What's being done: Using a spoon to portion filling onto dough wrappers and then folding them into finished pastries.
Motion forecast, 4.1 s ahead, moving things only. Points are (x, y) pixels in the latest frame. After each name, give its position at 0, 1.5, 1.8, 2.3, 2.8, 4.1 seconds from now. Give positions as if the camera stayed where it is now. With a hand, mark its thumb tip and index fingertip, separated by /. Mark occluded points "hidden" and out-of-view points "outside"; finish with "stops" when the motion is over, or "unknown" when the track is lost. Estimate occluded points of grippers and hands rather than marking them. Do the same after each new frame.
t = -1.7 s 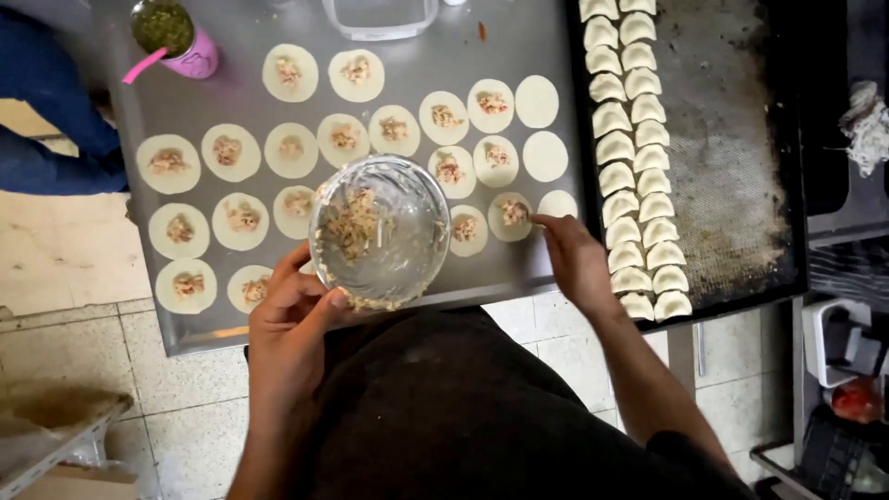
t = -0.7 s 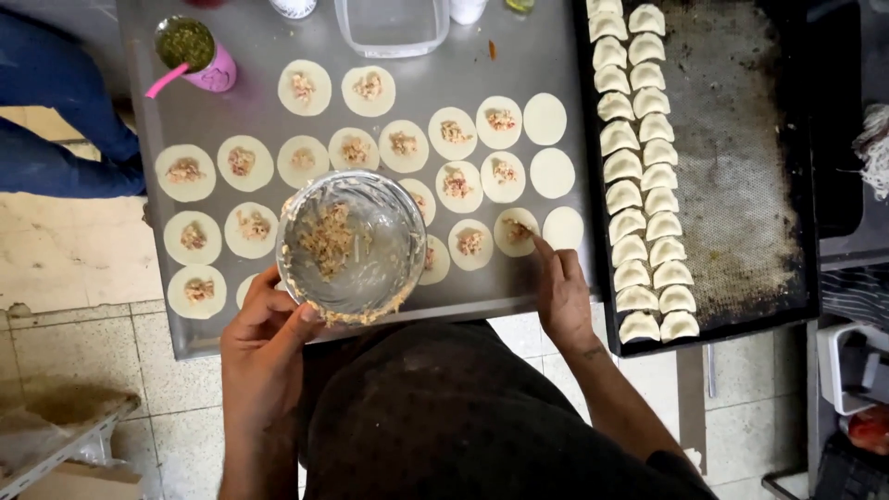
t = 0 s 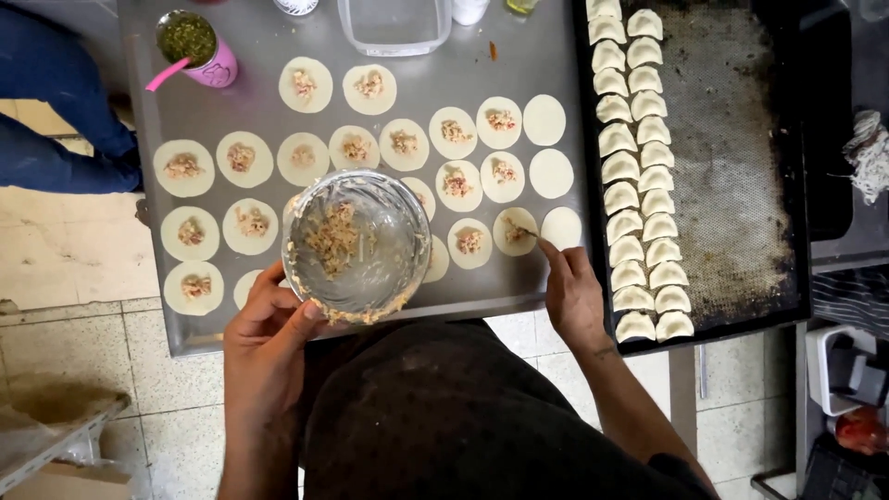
clear filling bowl: (356, 246) (392, 237) (397, 239) (384, 247) (382, 248) (392, 249)
small metal spoon: (528, 233) (407, 298) (422, 289) (585, 230) (580, 235) (396, 235)
left hand: (314, 306)/(311, 313) (349, 293)/(341, 310) (359, 289)/(349, 307) (339, 296)/(333, 310) (337, 300)/(331, 313) (348, 314)/(342, 329)
right hand: (561, 269)/(543, 239) (446, 299)/(418, 292) (455, 287)/(435, 281) (605, 260)/(594, 238) (593, 284)/(591, 243) (433, 248)/(407, 232)

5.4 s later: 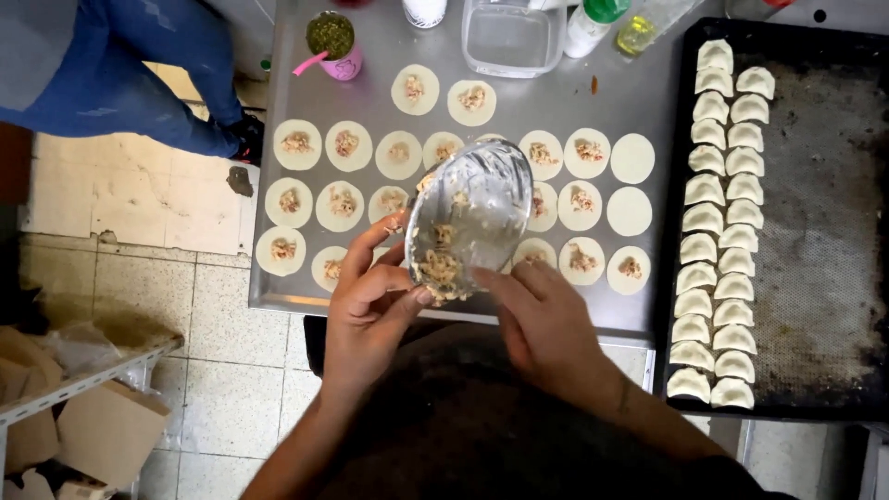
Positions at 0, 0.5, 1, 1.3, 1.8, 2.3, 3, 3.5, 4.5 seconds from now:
clear filling bowl: (468, 218) (475, 219) (445, 226) (437, 238) (433, 242) (437, 222) (460, 217) (454, 204) (459, 204)
small metal spoon: (463, 272) (503, 246) (657, 217) (656, 215) (651, 219) (645, 211) (456, 270) (501, 243) (469, 271)
left hand: (430, 288)/(418, 300) (446, 279)/(434, 288) (406, 284)/(400, 295) (399, 297)/(394, 310) (394, 291)/(389, 302) (394, 290)/(388, 300) (416, 286)/(405, 298) (425, 267)/(410, 280) (438, 253)/(431, 268)
right hand: (502, 293)/(471, 274) (542, 270)/(515, 249) (666, 257)/(668, 223) (651, 267)/(664, 226) (660, 257)/(661, 220) (658, 248)/(650, 221) (500, 284)/(461, 262) (542, 273)/(514, 249) (510, 287)/(478, 267)

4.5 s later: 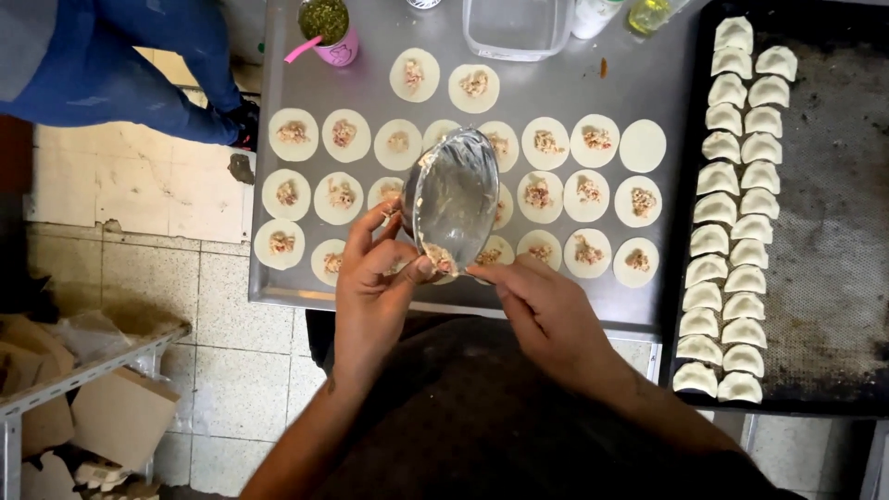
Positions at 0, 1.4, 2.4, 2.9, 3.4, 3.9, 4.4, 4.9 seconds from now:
clear filling bowl: (451, 203) (470, 223) (468, 244) (415, 223) (407, 232) (398, 236) (397, 243) (381, 240)
small metal spoon: (463, 271) (490, 228) (487, 242) (666, 148) (664, 152) (660, 152) (657, 158) (664, 143)
left hand: (430, 254)/(423, 269) (429, 262)/(422, 281) (415, 275)/(412, 287) (354, 259)/(354, 273) (350, 268)/(353, 279) (342, 273)/(343, 289) (341, 274)/(342, 289) (326, 282)/(326, 294)
right hand: (505, 287)/(472, 267) (536, 257)/(507, 233) (526, 245)/(505, 239) (666, 197)/(678, 163) (666, 196)/(672, 169) (649, 198)/(670, 168) (654, 197)/(669, 168) (679, 190)/(674, 159)

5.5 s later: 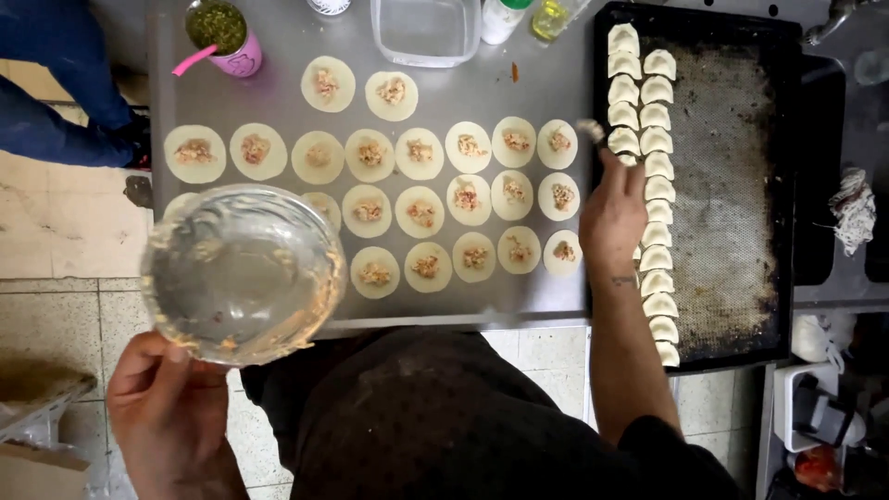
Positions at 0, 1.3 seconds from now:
clear filling bowl: (243, 274) (272, 396)
small metal spoon: (597, 139) (329, 414)
left hand: (183, 352)/(180, 348) (230, 469)/(238, 478)
right hand: (614, 181)/(608, 156) (355, 367)/(355, 359)

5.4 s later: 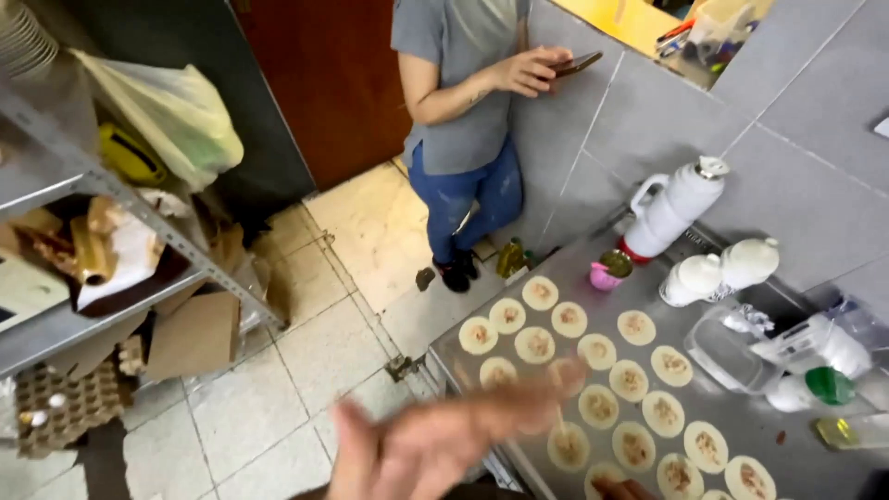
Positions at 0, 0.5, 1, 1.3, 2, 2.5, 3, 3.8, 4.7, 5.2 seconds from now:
filled dough wrapper: (497, 374) (497, 374) (497, 374) (497, 374) (480, 349) (484, 346) (486, 347) (493, 348) (484, 336) (486, 337)

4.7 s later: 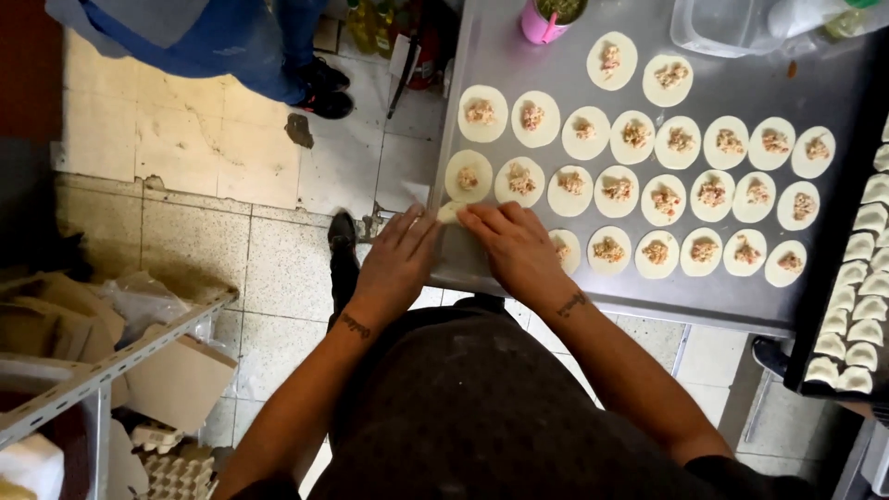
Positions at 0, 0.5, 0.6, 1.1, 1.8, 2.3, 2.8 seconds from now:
left hand: (434, 251)/(444, 224) (425, 250)/(435, 227) (421, 253)/(432, 230) (428, 249)/(433, 228) (448, 237)/(458, 208) (419, 251)/(421, 242) (389, 249)/(399, 248)
right hand: (484, 235)/(463, 217) (466, 238)/(441, 221) (465, 241)/(438, 226) (477, 236)/(453, 217) (498, 250)/(476, 224) (475, 216)/(483, 210) (469, 218)/(475, 216)

